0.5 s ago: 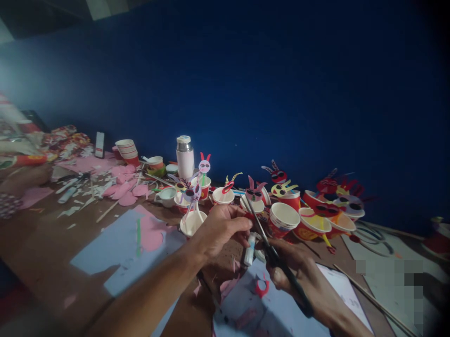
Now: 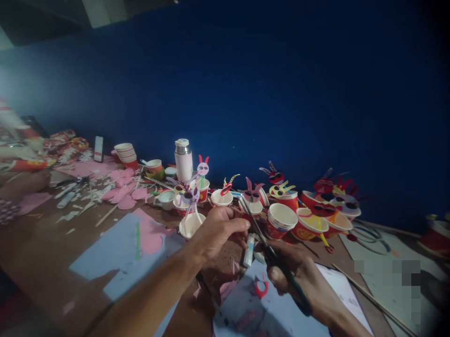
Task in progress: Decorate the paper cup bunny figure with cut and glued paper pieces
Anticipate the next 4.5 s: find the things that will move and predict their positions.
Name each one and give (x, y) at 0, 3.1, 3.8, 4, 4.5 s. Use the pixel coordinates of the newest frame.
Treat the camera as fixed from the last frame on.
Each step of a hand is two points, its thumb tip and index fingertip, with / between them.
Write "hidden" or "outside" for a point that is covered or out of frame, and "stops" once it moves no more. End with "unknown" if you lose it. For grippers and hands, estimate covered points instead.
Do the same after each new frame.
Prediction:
black-handled scissors: (272, 256) outside outside stops
small red paper cutout: (247, 220) (178, 286) (200, 288) (204, 292) (197, 289)
left hand: (251, 224)/(247, 227) (178, 284)/(176, 288) (198, 287)/(196, 292) (202, 291)/(201, 296) (197, 288)/(195, 294)
right hand: (264, 269)/(253, 257) outside outside (251, 316)/(249, 313) (267, 293)/(264, 293)

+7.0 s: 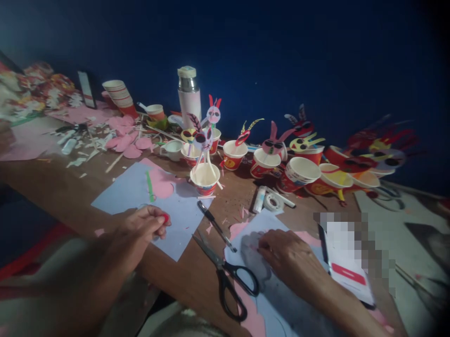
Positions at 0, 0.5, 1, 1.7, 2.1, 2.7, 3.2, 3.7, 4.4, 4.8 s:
small red paper cutout: (165, 218) (226, 211) (244, 207) (239, 204) (250, 220) (247, 219) (247, 218) (248, 215) (245, 219) (246, 219)
left hand: (168, 217)/(162, 218) (228, 211)/(226, 212) (244, 207)/(241, 207) (238, 204)/(235, 204) (249, 217)/(245, 220) (246, 216)/(245, 219) (246, 222)/(245, 223) (250, 220)/(248, 219) (243, 223)/(246, 220) (245, 222)/(248, 218)
right hand: (262, 249)/(261, 251) (274, 232)/(274, 234) (282, 268)/(283, 266) (275, 249)/(275, 250) (256, 225)/(249, 222) (251, 218)/(254, 230) (249, 217)/(252, 231) (252, 215)/(256, 229) (248, 218)/(253, 232) (249, 218)/(253, 233)

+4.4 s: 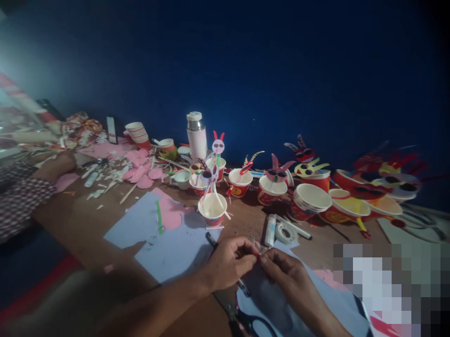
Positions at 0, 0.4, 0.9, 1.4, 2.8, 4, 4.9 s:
small red paper cutout: (257, 256) (258, 256) hidden hidden (262, 250) (261, 256) (236, 266)
left hand: (255, 261)/(258, 257) (257, 260)/(260, 255) (262, 268)/(269, 256) (258, 262)/(267, 263) (261, 254)/(263, 255) (261, 262)/(265, 255) (237, 263)/(237, 266)
right hand: (260, 255)/(267, 272) (261, 256)/(268, 273) (265, 251)/(271, 270) (266, 252)/(268, 275) (264, 256)/(267, 270) (269, 257)/(268, 273) (250, 283)/(253, 300)

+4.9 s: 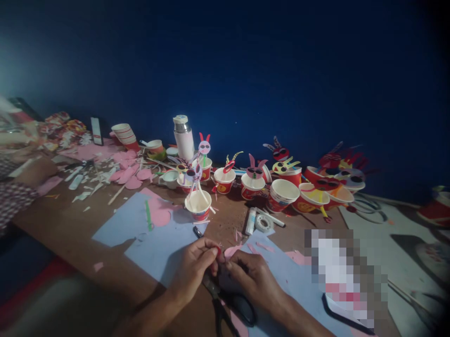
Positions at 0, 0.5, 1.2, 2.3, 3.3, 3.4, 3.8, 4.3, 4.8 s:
black-handled scissors: (219, 296) (215, 294) (218, 305) (244, 263) (244, 275) stops
small red paper cutout: (218, 252) (191, 239) (212, 218) (223, 231) (221, 230) (222, 230) (223, 233) hidden hidden
white marker pen: (274, 220) (274, 220) (274, 220) (274, 220) (271, 217) (271, 217) (269, 216) (245, 227) (238, 232)
black marker cap: hidden hidden hidden hidden hidden hidden hidden (222, 219) (211, 224)
left hand: (218, 249)/(219, 252) (191, 237)/(192, 237) (212, 220)/(212, 218) (223, 231)/(226, 229) (221, 230)/(223, 229) (221, 229)/(224, 229) (223, 232)/(226, 232) (226, 237)/(223, 236) (220, 225)/(221, 224)
right hand: (229, 264)/(231, 279) (224, 288)/(225, 279) (224, 314)/(220, 297) (252, 273)/(252, 268) (277, 220)/(273, 215) (276, 224)/(274, 216) (277, 225)/(280, 222) (262, 234)/(258, 228) (251, 237)/(246, 234)

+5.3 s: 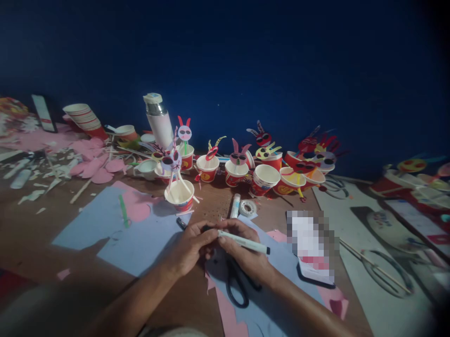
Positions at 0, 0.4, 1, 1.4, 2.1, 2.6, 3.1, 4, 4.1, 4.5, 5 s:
small red paper cutout: hidden hidden hidden hidden hidden hidden hidden hidden hidden (198, 243) (222, 239)
white marker pen: (243, 242) (252, 248) (257, 270) (256, 261) (217, 253) (219, 255) (220, 258) (228, 232) (225, 234) (241, 220) (238, 247)
black marker cap: (208, 229) (206, 234) (203, 241) (198, 243) (195, 250) (196, 248) (204, 242) (216, 233) (216, 234) (224, 224) (230, 223)
left hand: (220, 231)/(217, 233) (220, 234)/(218, 237) (217, 240)/(212, 245) (212, 240)/(206, 244) (211, 248)/(210, 255) (209, 246)/(206, 254) (165, 227)/(156, 240) (215, 233)/(217, 235) (213, 232)/(216, 235) (197, 225)/(208, 232) (223, 229)/(236, 237)
right hand: (220, 238)/(219, 230) (226, 239)/(230, 245) (228, 260)/(227, 261) (228, 258)/(223, 252) (213, 259)/(212, 258) (210, 259)/(213, 259) (216, 256)/(217, 266) (220, 241)/(215, 230) (222, 240)/(216, 232) (234, 221)/(230, 221) (234, 250)/(226, 243)

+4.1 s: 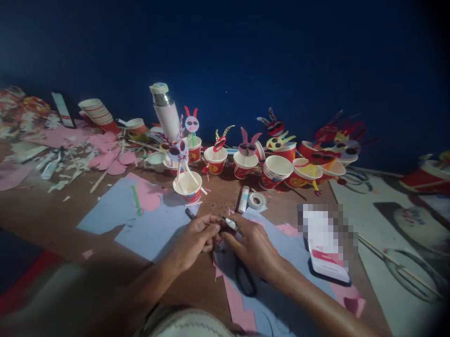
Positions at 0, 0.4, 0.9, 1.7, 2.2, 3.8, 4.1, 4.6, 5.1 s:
small red paper cutout: hidden (205, 233) (229, 230) (269, 225) (271, 223) hidden hidden (247, 234) (246, 234)
white marker pen: (232, 225) (250, 211) (246, 237) (293, 220) (296, 221) (260, 235) (254, 234) (269, 219) (303, 225)
black marker cap: (224, 225) (231, 216) (237, 215) stops
left hand: (220, 223)/(223, 225) (204, 215)/(215, 223) (230, 220)/(243, 228) (240, 226)/(246, 230) (254, 229)/(258, 225) unknown
right hand: (229, 231)/(223, 222) (242, 213)/(238, 212) (241, 241)/(233, 234) (273, 224)/(275, 228) (277, 221)/(278, 225) (254, 237)/(252, 238) (252, 236)/(249, 233) (271, 222)/(263, 209) (283, 232)/(273, 221)

